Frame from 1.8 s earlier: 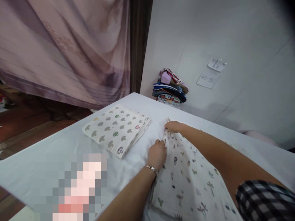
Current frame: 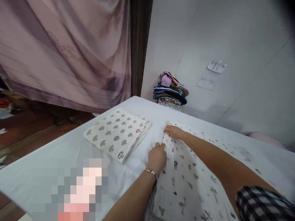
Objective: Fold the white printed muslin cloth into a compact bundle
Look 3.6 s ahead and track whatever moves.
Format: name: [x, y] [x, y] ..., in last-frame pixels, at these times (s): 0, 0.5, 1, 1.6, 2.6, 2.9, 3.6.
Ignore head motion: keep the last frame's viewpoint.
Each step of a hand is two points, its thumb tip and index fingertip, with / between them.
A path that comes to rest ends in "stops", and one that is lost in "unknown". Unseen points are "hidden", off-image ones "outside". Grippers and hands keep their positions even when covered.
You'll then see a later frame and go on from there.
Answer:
white printed muslin cloth: [207, 175] [198, 170] [198, 168] stops
right hand: [166, 132]/[164, 132] [171, 124]/[170, 122] [171, 123]/[171, 122] [171, 121]/[170, 121] [171, 123]/[169, 123] [171, 121]/[171, 122] [167, 124]/[167, 121]

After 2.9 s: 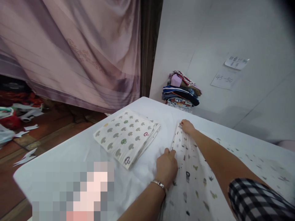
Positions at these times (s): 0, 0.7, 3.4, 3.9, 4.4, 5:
white printed muslin cloth: [212, 179] [213, 180] [276, 220] outside outside outside
left hand: [173, 159]/[175, 155] [173, 159]/[175, 155] [179, 189]/[168, 177] [179, 210]/[167, 200] outside outside/[165, 220]
right hand: [182, 124]/[181, 125] [176, 127]/[176, 123] outside outside outside outside

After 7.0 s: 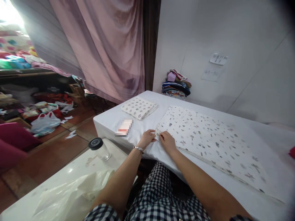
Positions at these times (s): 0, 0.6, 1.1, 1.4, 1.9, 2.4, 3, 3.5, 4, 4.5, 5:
white printed muslin cloth: [205, 134] [205, 134] [205, 135] [205, 135] [206, 136] [205, 135] [203, 134] [200, 132] [199, 131] [200, 132] [202, 132]
left hand: [156, 136]/[156, 132] [156, 137]/[156, 132] [156, 136]/[155, 132] [156, 138]/[155, 132] [155, 135]/[154, 131] [156, 133]/[154, 132] [152, 135]/[152, 130] [154, 134]/[153, 128] [155, 133]/[154, 128] [157, 136]/[156, 131] [173, 142]/[173, 139]
right hand: [161, 135]/[160, 137] [158, 135]/[159, 138] [157, 138]/[158, 137] [159, 136]/[158, 136] [159, 137]/[158, 138] [158, 139]/[157, 138] [179, 153]/[175, 146] [281, 201]/[275, 198] [267, 181]/[268, 187] [273, 189]/[276, 191] [231, 172]/[225, 169]

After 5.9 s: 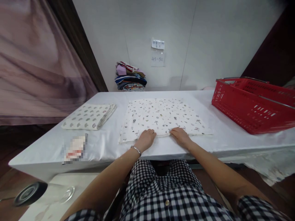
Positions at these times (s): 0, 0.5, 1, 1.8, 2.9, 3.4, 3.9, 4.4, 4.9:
left hand: [153, 137]/[155, 138] [151, 135]/[155, 132] [151, 141]/[156, 139] [154, 138]/[157, 139] [145, 140]/[148, 139] [138, 141]/[141, 141] [134, 143]/[138, 142] [129, 145]/[134, 143] [118, 135]/[120, 134]
right hand: [171, 134]/[169, 133] [171, 136]/[166, 132] [173, 138]/[168, 137] [178, 137]/[174, 134] [193, 139]/[188, 136] [197, 139]/[193, 134] [203, 142]/[199, 138] unknown

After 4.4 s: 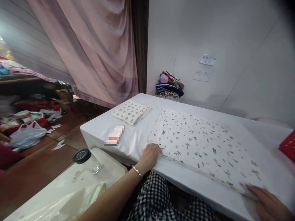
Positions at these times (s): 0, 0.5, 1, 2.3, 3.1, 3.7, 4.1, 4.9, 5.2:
white printed muslin cloth: [200, 139] [196, 137] [195, 137] [196, 138] [196, 139] [195, 139] [196, 139] [194, 138] [194, 137]
left hand: [157, 153]/[161, 153] [149, 137]/[151, 137] [152, 133]/[152, 134] [152, 128]/[152, 130] [154, 128]/[153, 125] [156, 124]/[155, 126] [157, 124]/[155, 127] [158, 119]/[155, 123] [159, 118]/[157, 120]

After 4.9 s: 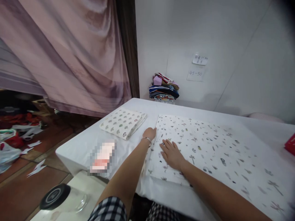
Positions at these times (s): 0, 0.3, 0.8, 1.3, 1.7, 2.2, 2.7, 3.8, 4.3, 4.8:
white printed muslin cloth: [201, 149] [200, 148] [200, 148] [202, 148] [204, 151] [207, 153] [203, 153] [198, 151] [199, 152] [195, 150]
left hand: [156, 128]/[153, 133] [157, 127]/[155, 129] [156, 127]/[154, 131] [153, 142]/[152, 145] [151, 144]/[151, 145] [149, 157]/[148, 156] [149, 154]/[147, 155] [148, 158]/[144, 156] [158, 147]/[152, 140] [163, 137]/[159, 130]
right hand: [162, 152]/[160, 145] [163, 152]/[160, 145] [163, 152]/[160, 145] [160, 158]/[158, 149] [159, 174]/[156, 164] [158, 176]/[155, 165] [211, 211]/[202, 187] unknown

